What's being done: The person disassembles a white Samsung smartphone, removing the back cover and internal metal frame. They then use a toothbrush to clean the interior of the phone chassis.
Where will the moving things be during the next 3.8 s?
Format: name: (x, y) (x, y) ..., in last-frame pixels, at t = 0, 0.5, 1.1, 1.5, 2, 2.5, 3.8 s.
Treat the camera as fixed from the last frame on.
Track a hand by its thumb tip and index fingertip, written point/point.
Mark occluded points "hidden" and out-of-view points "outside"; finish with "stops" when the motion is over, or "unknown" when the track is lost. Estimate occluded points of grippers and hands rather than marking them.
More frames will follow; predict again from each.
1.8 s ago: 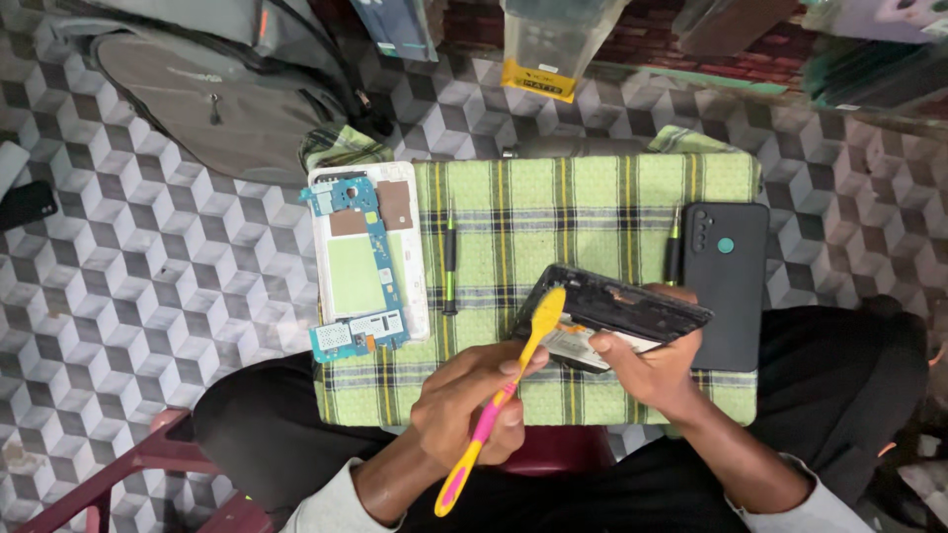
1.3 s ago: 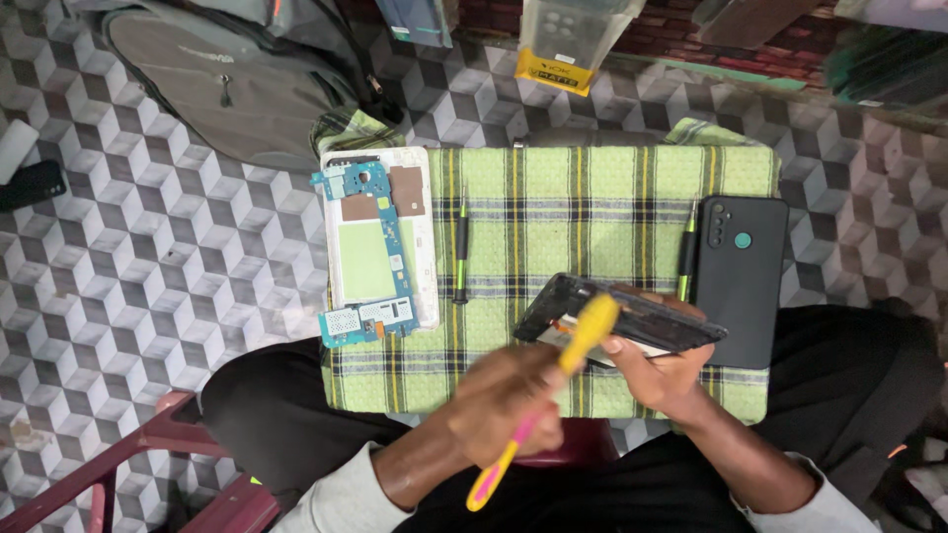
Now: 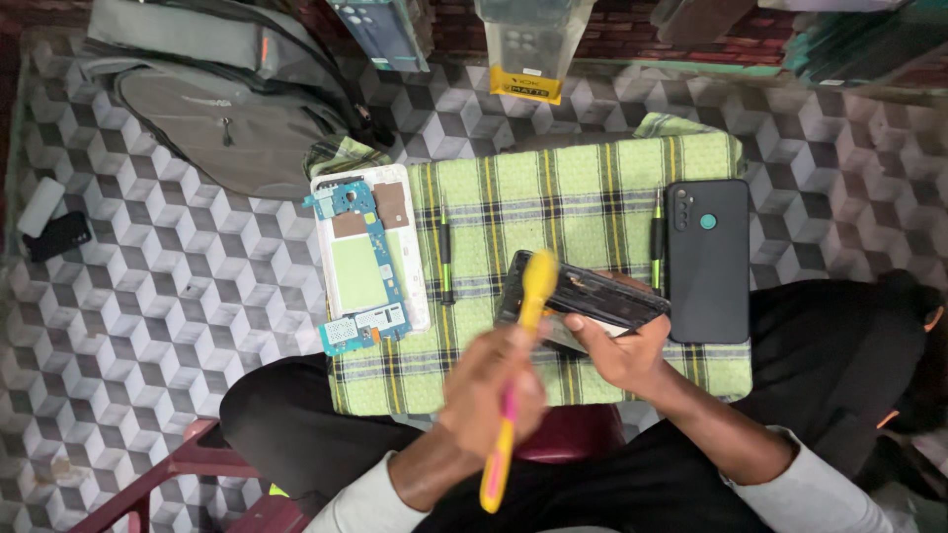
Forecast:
yellow and pink toothbrush: (515, 376) (577, 411) (500, 324) (501, 304) (530, 276) (520, 272) (500, 280)
black phone chassis with white Samsung battery: (581, 306) (574, 304) (596, 291) stops
left hand: (548, 365)/(539, 330) (548, 357)/(547, 341) (482, 346)/(507, 304) (500, 332)/(498, 286) (523, 327)/(522, 283) (521, 323)/(516, 277) (488, 331)/(484, 284)
right hand: (572, 317)/(581, 292) (575, 312)/(584, 280) (592, 294)/(595, 256) (597, 286)/(601, 250) (590, 289)/(595, 259) (590, 292)/(598, 256) (588, 297)/(594, 267)

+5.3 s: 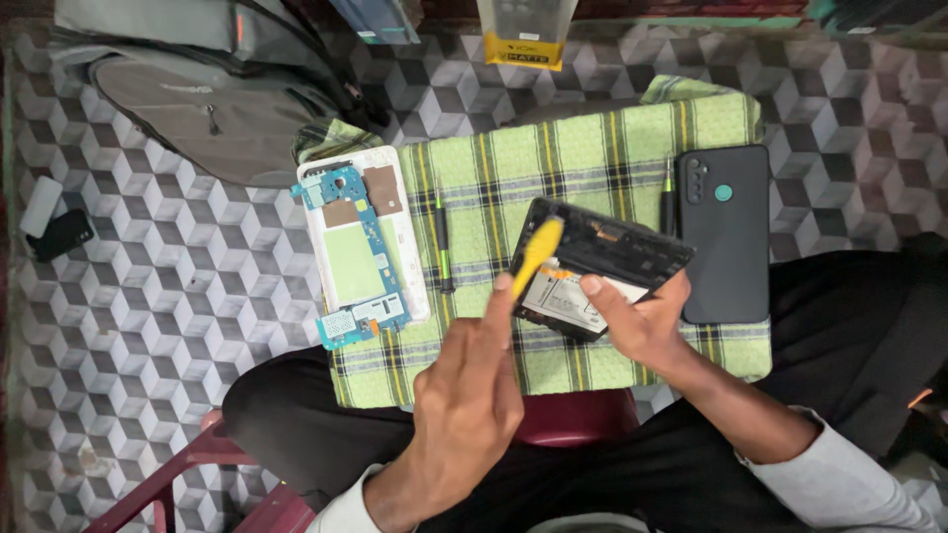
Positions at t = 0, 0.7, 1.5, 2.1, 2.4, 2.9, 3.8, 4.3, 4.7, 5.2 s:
yellow and pink toothbrush: (520, 280) (533, 270) (556, 282) (474, 291) (496, 305) (580, 347) (539, 334) (525, 357) (547, 304) (596, 330)
black phone chassis with white Samsung battery: (595, 268) (597, 267) (597, 269) (596, 287) (593, 290) (595, 297) (589, 298) (582, 277) stops
left hand: (497, 341)/(499, 277) (515, 324)/(510, 270) (524, 331)/(525, 278) (454, 348)/(454, 287) (473, 372)/(481, 312) (527, 408)/(552, 349) (517, 412)/(539, 351) (495, 417)/(510, 372) (526, 383)/(550, 316) (551, 398)/(581, 333)
right hand: (590, 275)/(597, 245) (592, 279)/(595, 246) (592, 282)/(600, 248) (585, 298)/(595, 274) (578, 301)/(592, 278) (579, 311)/(602, 278) (575, 311)/(596, 280) (573, 291)/(580, 258) (574, 294)/(584, 256) (569, 297)/(579, 262)

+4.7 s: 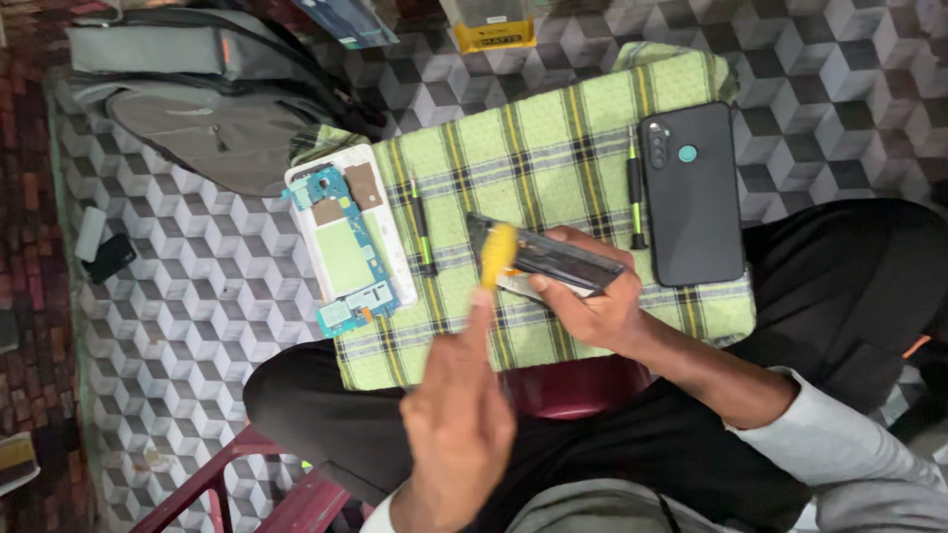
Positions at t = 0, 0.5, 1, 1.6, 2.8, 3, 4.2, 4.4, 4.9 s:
yellow and pink toothbrush: (489, 283) (540, 305) (569, 312) (556, 303) (613, 329) (626, 336) (473, 268) (597, 316) (583, 318)
left hand: (479, 359)/(484, 293) (507, 373)/(519, 307) (525, 385)/(546, 321) (525, 381)/(540, 311) (557, 393)/(601, 341) (564, 400)/(610, 351) (473, 348)/(474, 285) (544, 389)/(572, 329) (530, 387)/(554, 327)
right hand: (538, 274)/(545, 237) (534, 278)/(540, 243) (534, 279)/(542, 246) (533, 277)/(541, 241) (529, 284)/(529, 258) (530, 279)/(528, 255) (534, 278)/(544, 248) (533, 282)/(538, 252) (531, 279)/(547, 244)

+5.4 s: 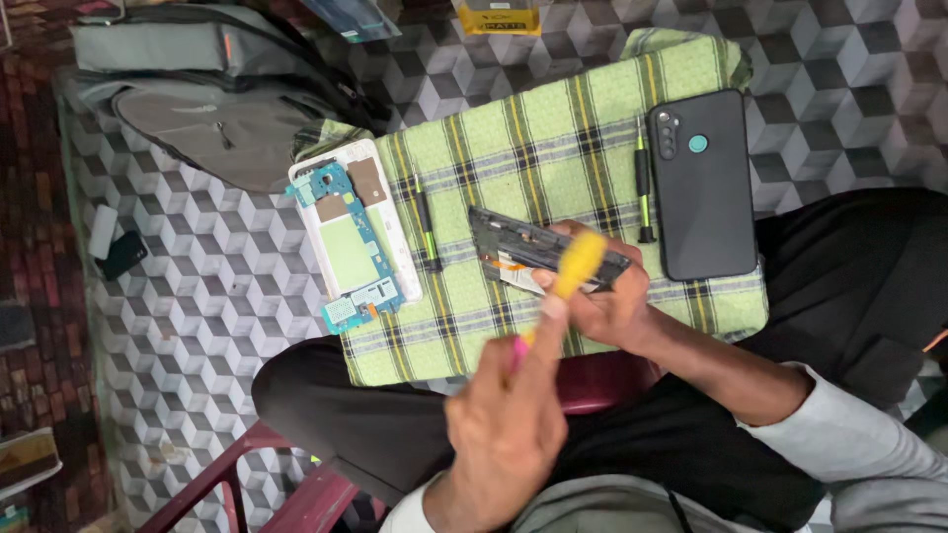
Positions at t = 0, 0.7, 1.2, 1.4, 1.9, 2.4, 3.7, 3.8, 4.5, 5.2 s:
yellow and pink toothbrush: (561, 292) (469, 259) (513, 255) (600, 300) (552, 273) (520, 277) (582, 247) (574, 243) (524, 235) (482, 214)
black phone chassis with white Samsung battery: (542, 255) (546, 254) (544, 245) (538, 248) (531, 233) (560, 232) (536, 238) (539, 235) stops
left hand: (522, 366)/(539, 300) (467, 320)/(459, 264) (513, 338)/(520, 280) (555, 361)/(577, 308) (521, 336)/(535, 281) (491, 334)/(515, 289) (557, 323)/(566, 263) (548, 316)/(555, 253) (516, 302)/(503, 245) (484, 287)/(467, 230)
right hand: (541, 271)/(545, 234) (543, 267)/(549, 228) (543, 265)/(546, 233) (538, 269)/(544, 233) (536, 252)/(547, 200) (560, 256)/(569, 180) (552, 249)/(556, 227) (553, 249)/(558, 220) stops

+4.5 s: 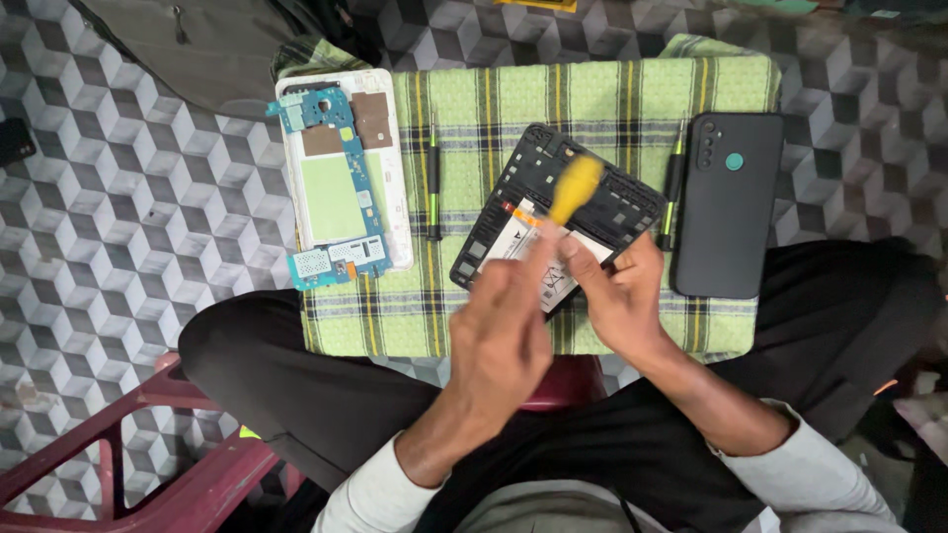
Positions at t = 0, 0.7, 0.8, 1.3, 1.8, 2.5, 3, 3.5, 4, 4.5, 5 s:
yellow and pink toothbrush: (557, 219) (513, 188) (494, 184) (508, 187) (555, 215) (595, 233) (538, 212) (511, 207) (563, 237) (561, 237) (532, 227)
left hand: (526, 289)/(540, 225) (493, 268)/(499, 201) (484, 260)/(482, 200) (495, 270)/(496, 201) (530, 300)/(548, 229) (547, 309)/(581, 242) (501, 295)/(527, 224) (491, 291)/(507, 218) (510, 306)/(534, 236) (512, 317)/(539, 242) (503, 317)/(528, 241)

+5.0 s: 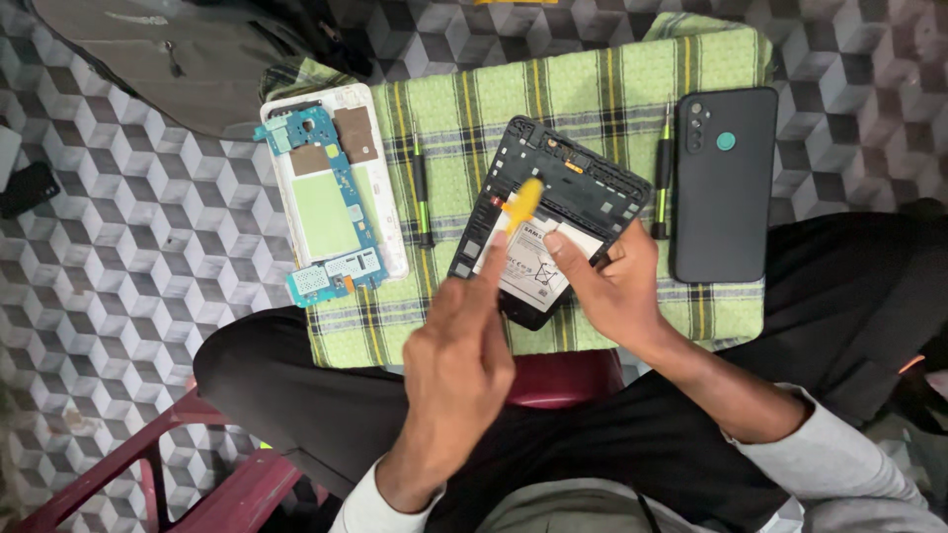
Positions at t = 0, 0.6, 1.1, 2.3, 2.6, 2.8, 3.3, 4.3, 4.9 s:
yellow and pink toothbrush: (510, 227) (585, 263) (581, 254) (466, 210) (464, 205) (484, 224) (486, 230) (509, 252) (504, 256)
black phone chassis with white Samsung battery: (547, 221) (546, 218) (544, 220) (552, 224) (566, 252) (590, 248) (597, 247) (599, 238) (614, 242)
left hand: (490, 319)/(505, 242) (528, 345)/(574, 273) (525, 321)/(554, 253) (442, 286)/(452, 216) (434, 279)/(451, 212) (445, 291)/(469, 224) (448, 297)/(479, 234) (460, 315)/(497, 251) (458, 315)/(491, 256)
right hand: (556, 243)/(563, 210) (543, 242)/(556, 212) (543, 241)/(552, 212) (558, 235)/(574, 196) (578, 218)/(577, 164) (599, 208)/(588, 153) (603, 208)/(596, 149) (608, 200)/(598, 142) (628, 195)/(609, 147)

